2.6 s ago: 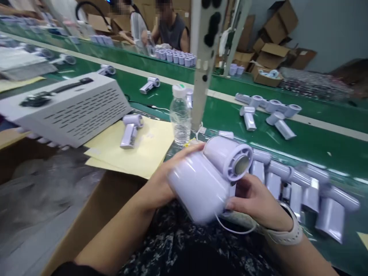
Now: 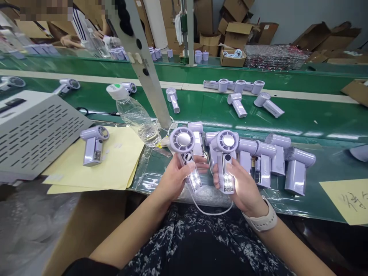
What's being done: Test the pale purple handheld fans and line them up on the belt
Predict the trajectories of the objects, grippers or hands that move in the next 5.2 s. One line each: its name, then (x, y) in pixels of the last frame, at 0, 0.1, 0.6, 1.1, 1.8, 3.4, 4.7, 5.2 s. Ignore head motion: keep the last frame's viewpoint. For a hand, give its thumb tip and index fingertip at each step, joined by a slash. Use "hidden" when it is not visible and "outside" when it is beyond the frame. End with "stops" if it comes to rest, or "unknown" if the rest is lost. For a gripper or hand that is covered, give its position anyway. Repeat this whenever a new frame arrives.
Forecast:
pale purple handheld fan: (187, 157) (175, 165) (141, 177) (146, 178) (154, 180) (223, 173) hidden (221, 177)
pale purple handheld fan: (227, 159) (205, 157) (146, 168) (182, 174) (167, 176) (260, 182) hidden (269, 171)
white wiping cloth: hidden hidden (178, 143) (185, 174) (187, 154) stops
left hand: (197, 161)/(197, 155) (164, 160)/(190, 160) (111, 165)/(146, 176) unknown
right hand: (223, 161)/(219, 162) (202, 160)/(198, 150) (179, 145)/(174, 149) (184, 158)/(188, 131) (196, 136)/(200, 123) (266, 165)/(246, 174) unknown

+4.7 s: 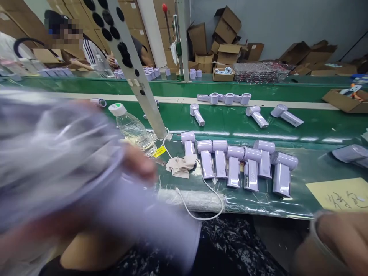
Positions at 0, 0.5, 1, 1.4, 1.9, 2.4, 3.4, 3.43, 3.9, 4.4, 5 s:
pale purple handheld fan: hidden (199, 178) (318, 153) (362, 167) (362, 167) hidden hidden hidden hidden hidden hidden
pale purple handheld fan: hidden (242, 172) (337, 154) outside outside hidden hidden hidden hidden hidden hidden
pale purple handheld fan: (257, 116) (257, 116) (257, 116) (257, 116) (264, 116) (223, 136) (147, 163) (148, 162) (162, 158) (156, 162) (158, 167)
pale purple handheld fan: (286, 115) (286, 115) (286, 115) (290, 114) (280, 117) (236, 125) (156, 152) (158, 151) (170, 145) (167, 151) (170, 153)
white charging cable: (204, 219) (204, 219) (204, 219) (204, 219) (204, 219) (204, 219) (192, 215) (191, 216) (189, 207) (194, 207) (189, 211)

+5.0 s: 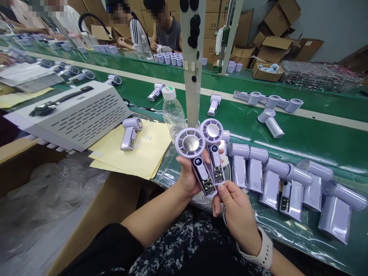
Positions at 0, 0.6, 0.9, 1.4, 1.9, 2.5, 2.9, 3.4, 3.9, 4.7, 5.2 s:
pale purple handheld fan: (197, 160) (192, 164) (194, 161) (197, 161) (189, 155) (188, 159) (190, 162) (188, 156) (186, 150) (155, 142) (136, 137)
pale purple handheld fan: (214, 150) (213, 152) (211, 149) (213, 152) (203, 146) (207, 150) (206, 151) (205, 147) (210, 157) (169, 148) (144, 143)
pale purple handheld fan: (271, 123) (271, 123) (271, 123) (271, 123) (271, 123) (271, 123) (271, 123) (271, 123) (271, 123) (317, 124) (273, 111)
white charging cable: (225, 217) (220, 220) (222, 219) (223, 221) (226, 220) (224, 220) (221, 219) (214, 214) (208, 209) (234, 221) (234, 221)
left hand: (177, 157)/(207, 164) (171, 161)/(204, 169) (176, 158)/(205, 165) (179, 157)/(208, 165) (171, 151)/(199, 158) (170, 157)/(200, 164) (170, 160)/(199, 165) unknown
right hand: (218, 180)/(216, 199) (211, 186)/(211, 200) (214, 186)/(211, 197) (217, 184)/(213, 200) (220, 183)/(218, 198) (212, 183)/(211, 200) (211, 183)/(209, 199) (203, 158)/(200, 141) (204, 161)/(204, 147) (300, 131)/(300, 131) (264, 117)/(268, 114)

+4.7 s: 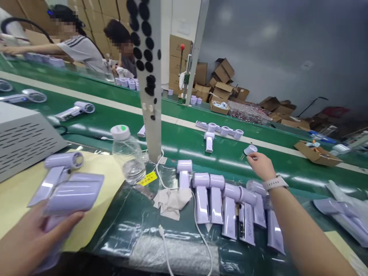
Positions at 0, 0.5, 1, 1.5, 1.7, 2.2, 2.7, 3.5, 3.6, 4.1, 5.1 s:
pale purple handheld fan: (97, 198) (62, 195) (82, 228) (111, 230) (122, 226) (173, 268) (169, 254) (201, 247) (191, 244) (190, 245) (189, 246)
pale purple handheld fan: (125, 191) (82, 190) stops
pale purple handheld fan: (252, 153) (226, 141) (196, 157) (146, 199) (152, 201) stops
pale purple handheld fan: (209, 141) (209, 141) (187, 171) (111, 199) (132, 211) stops
white wiping cloth: (172, 202) (172, 202) (172, 202) (172, 202) (152, 218) (178, 241) (189, 200) (185, 205) stops
right hand: (244, 158)/(245, 158) (221, 145)/(223, 143) (197, 177)/(199, 174) (151, 216)/(150, 197) (174, 198)/(171, 202) (186, 225)/(180, 192) (186, 190)/(179, 188) (235, 213)/(207, 197) (224, 217)/(205, 197) (208, 219)/(199, 195) (210, 220)/(198, 203)

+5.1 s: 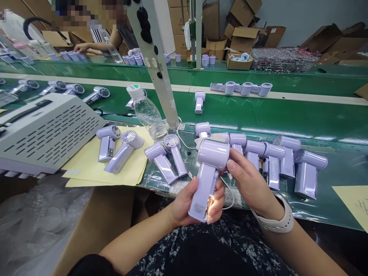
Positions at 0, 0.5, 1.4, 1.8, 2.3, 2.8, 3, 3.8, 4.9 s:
pale purple handheld fan: (208, 178) (219, 180) (242, 177) (239, 181) (195, 186) (174, 181) (187, 186) (169, 171) outside
white wiping cloth: (201, 140) (201, 140) (201, 140) (201, 140) (205, 145) (180, 163) (188, 155) (194, 148) (194, 148)
left hand: (196, 175)/(220, 191) (206, 177)/(229, 196) (235, 225)/(213, 180) (231, 234)/(213, 184) (207, 185)/(210, 181) (206, 180)/(208, 184) (219, 186)/(210, 179) (160, 151)/(184, 163) (211, 160)/(208, 161)
right hand: (225, 159)/(214, 149) (240, 154)/(225, 146) (249, 151)/(239, 150) (254, 148)/(235, 149) (213, 144)/(207, 141) (193, 160)/(195, 144) (196, 155)/(193, 146) (200, 140)/(200, 130) (366, 158)/outside

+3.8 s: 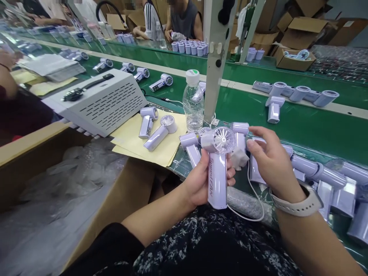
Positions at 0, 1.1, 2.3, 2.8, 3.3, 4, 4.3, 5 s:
pale purple handheld fan: (240, 136) (240, 136) (230, 130) (221, 133) (213, 137) (213, 144) (213, 143) (213, 148)
pale purple handheld fan: (275, 108) (275, 108) (266, 120) (247, 137) (245, 137) (246, 141) (240, 137) (239, 139)
white charging cable: (250, 219) (250, 219) (250, 219) (250, 219) (226, 171) (238, 195) (244, 218) (238, 193)
left hand: (205, 142)/(227, 160) (245, 164)/(240, 165) (231, 123)/(240, 128) (218, 132)/(225, 140) (220, 141)/(218, 131) (194, 124)/(223, 145) (191, 131)/(222, 149) (192, 135)/(224, 151)
right hand: (246, 140)/(244, 130) outside (258, 150)/(243, 144) (229, 178)/(223, 162) (222, 173)/(223, 170) (228, 182)/(227, 196) (229, 181)/(225, 194) (228, 184)/(228, 200)

